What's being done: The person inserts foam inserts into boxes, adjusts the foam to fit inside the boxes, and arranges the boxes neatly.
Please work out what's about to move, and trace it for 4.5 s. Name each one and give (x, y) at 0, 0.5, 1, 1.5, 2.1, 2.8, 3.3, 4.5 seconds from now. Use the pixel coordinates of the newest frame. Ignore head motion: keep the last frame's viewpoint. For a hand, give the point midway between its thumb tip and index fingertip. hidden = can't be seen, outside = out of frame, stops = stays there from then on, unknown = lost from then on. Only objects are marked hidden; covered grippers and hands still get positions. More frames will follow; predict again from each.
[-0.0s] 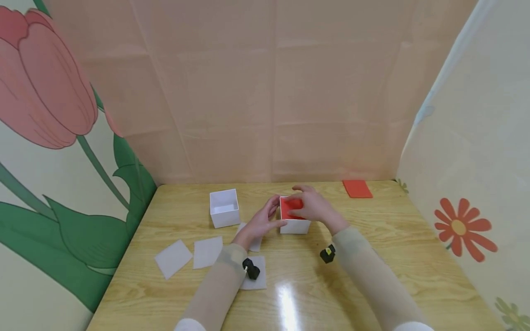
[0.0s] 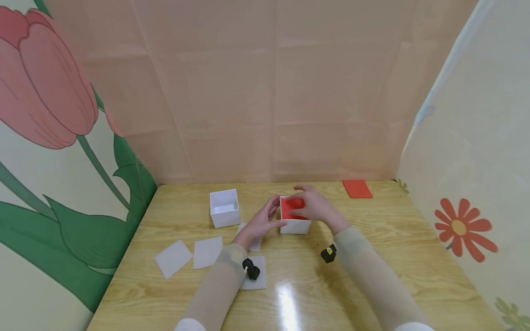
right hand: (300, 207) (312, 209) (311, 210) (312, 204) (360, 190) (370, 196) (370, 197) (372, 202)

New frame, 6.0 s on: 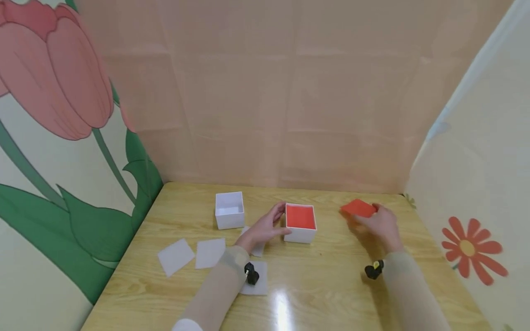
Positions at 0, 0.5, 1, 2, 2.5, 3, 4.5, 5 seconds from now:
red foam square: (359, 209) (329, 204) (309, 212) (302, 215) stops
right hand: (372, 210) (345, 207) (325, 213) (316, 215) (315, 214) (313, 213) (316, 217) (310, 216)

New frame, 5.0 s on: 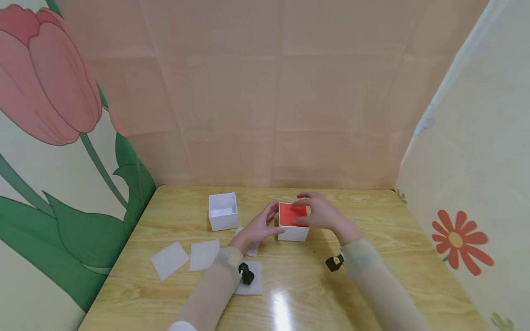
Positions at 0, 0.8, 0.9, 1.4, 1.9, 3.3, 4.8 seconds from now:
left hand: (293, 215) (293, 215) (292, 215) (291, 214) (276, 216) (222, 207) (222, 204)
right hand: (303, 215) (294, 215) (294, 215) (296, 212) (297, 208) (263, 259) (258, 277)

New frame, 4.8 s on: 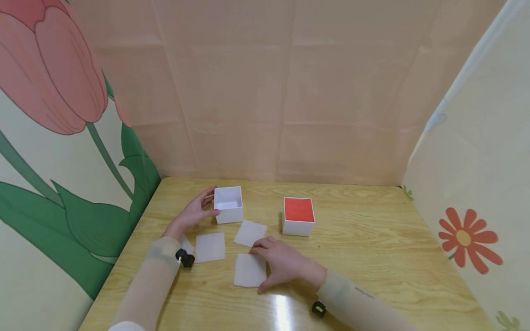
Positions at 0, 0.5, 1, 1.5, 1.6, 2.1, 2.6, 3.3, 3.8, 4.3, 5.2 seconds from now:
white foam square: (250, 270) (251, 271) (250, 272) (250, 273) (249, 273) (248, 267) (248, 251) (244, 220) (238, 200) (232, 196) (229, 198)
right hand: (263, 271) (262, 271) (263, 273) (262, 272) (261, 272) (261, 266) (262, 250) (259, 221) (252, 200) (245, 196) (241, 198)

